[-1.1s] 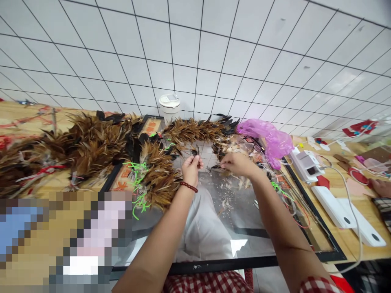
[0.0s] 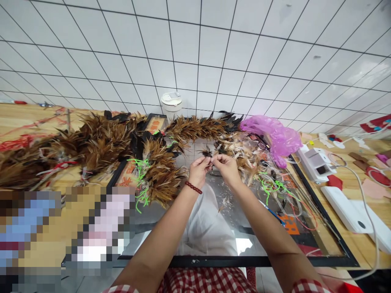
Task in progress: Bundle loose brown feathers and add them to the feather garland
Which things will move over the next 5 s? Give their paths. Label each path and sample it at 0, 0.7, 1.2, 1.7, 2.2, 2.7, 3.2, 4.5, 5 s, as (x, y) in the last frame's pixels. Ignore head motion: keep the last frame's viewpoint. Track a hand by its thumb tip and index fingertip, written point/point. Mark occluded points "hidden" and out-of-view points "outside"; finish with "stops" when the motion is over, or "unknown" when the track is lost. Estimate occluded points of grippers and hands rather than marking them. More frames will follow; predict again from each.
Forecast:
small bunch of brown feathers: (208, 155) (219, 164) (202, 153) (201, 155) (214, 160) (216, 161) (200, 153) (212, 158) (216, 163)
left hand: (212, 157)/(208, 159) (224, 165)/(222, 169) (208, 155)/(207, 157) (208, 155)/(207, 157) (217, 162)/(214, 166) (218, 164)/(216, 168) (206, 155)/(205, 159) (215, 161)/(213, 164) (223, 166)/(220, 171)
right hand: (211, 159)/(211, 160) (217, 159)/(226, 164) (219, 165)/(217, 160) (218, 170)/(215, 172) (220, 165)/(217, 167) (221, 161)/(219, 165) (218, 164)/(213, 162) (219, 158)/(218, 157) (214, 161)/(225, 166)

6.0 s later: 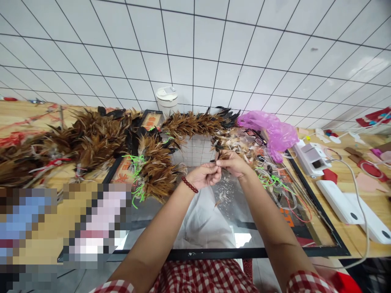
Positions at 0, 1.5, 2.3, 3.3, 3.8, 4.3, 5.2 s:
small bunch of brown feathers: (216, 163) (198, 154) (201, 162) (203, 160) (201, 160) (198, 160) (201, 161)
left hand: (222, 168)/(219, 172) (204, 150)/(202, 152) (204, 152)/(203, 154) (202, 151)/(201, 152) (200, 149)/(199, 151) stops
right hand: (217, 164)/(219, 160) (221, 151)/(219, 146) (216, 181)/(217, 179) (222, 151)/(225, 151) (218, 150)/(219, 148) (217, 160)/(214, 159) (227, 154)/(222, 152)

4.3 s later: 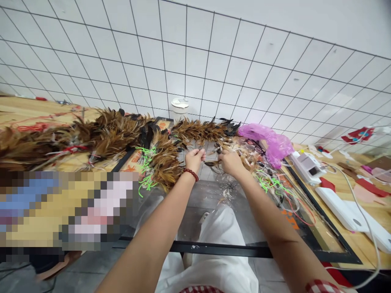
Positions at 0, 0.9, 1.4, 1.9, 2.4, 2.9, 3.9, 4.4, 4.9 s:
small bunch of brown feathers: (203, 158) (206, 159) (205, 157) (206, 158) (208, 158) (212, 157) (207, 159) (202, 158) (201, 159)
left hand: (207, 148)/(205, 152) (206, 147)/(204, 151) (205, 148)/(204, 151) (206, 149)/(205, 152) (208, 146)/(207, 150) (217, 152)/(214, 155) (208, 148)/(206, 151) (198, 145)/(197, 150) (200, 146)/(199, 151)
right hand: (221, 160)/(218, 160) (230, 155)/(225, 153) (227, 150)/(224, 149) (220, 160)/(221, 161) (220, 149)/(224, 153) (215, 150)/(219, 154) (220, 149)/(219, 148) (218, 153)/(215, 154) (214, 146)/(212, 146)

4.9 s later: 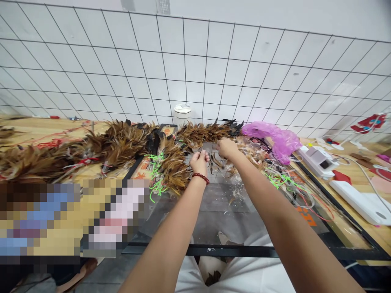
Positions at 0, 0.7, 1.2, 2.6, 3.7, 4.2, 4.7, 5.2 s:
small bunch of brown feathers: (207, 160) (216, 160) (214, 160) (210, 161) (214, 161) (211, 163) (217, 160) (216, 161)
left hand: (206, 148)/(205, 153) (217, 154)/(216, 157) (212, 153)/(212, 155) (206, 150)/(205, 155) (216, 154)/(214, 158) (213, 154)/(210, 158) (217, 155)/(215, 158) (217, 158)/(216, 160)
right hand: (219, 147)/(217, 147) (220, 152)/(221, 152) (222, 155)/(222, 156) (224, 160)/(226, 164) (218, 156)/(219, 150) (221, 154)/(221, 148) (218, 152)/(222, 154) (214, 157)/(218, 157)

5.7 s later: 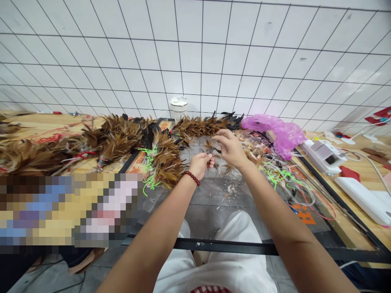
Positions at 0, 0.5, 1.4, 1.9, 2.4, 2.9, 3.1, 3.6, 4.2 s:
left hand: (215, 155)/(214, 157) (212, 151)/(209, 150) (215, 149)/(212, 157) (221, 154)/(220, 158) (204, 146)/(204, 149) (205, 146)/(205, 149) stops
right hand: (216, 147)/(209, 143) (215, 151)/(213, 154) (212, 151)/(210, 148) (211, 152)/(215, 154) (236, 161)/(230, 162) (231, 162)/(228, 161) (228, 145)/(231, 148) (240, 147)/(239, 146) (232, 150)/(233, 150)

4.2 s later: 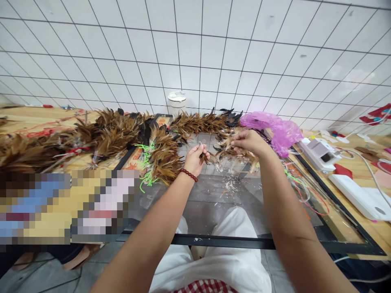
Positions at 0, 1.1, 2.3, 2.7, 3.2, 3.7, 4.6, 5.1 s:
small bunch of brown feathers: (204, 156) (201, 155) (210, 155) (212, 157) (210, 156) (203, 157) stops
left hand: (206, 143)/(205, 147) (204, 143)/(203, 146) (213, 146)/(211, 155) (215, 147)/(213, 155) (212, 146)/(212, 151) (206, 143)/(206, 148) (204, 142)/(204, 146) (200, 142)/(200, 146)
right hand: (231, 147)/(231, 147) (202, 153)/(203, 155) (216, 149)/(203, 147) (213, 148)/(208, 144) (220, 146)/(217, 147) (224, 149)/(221, 151) (216, 148)/(216, 144) (221, 161)/(221, 161)

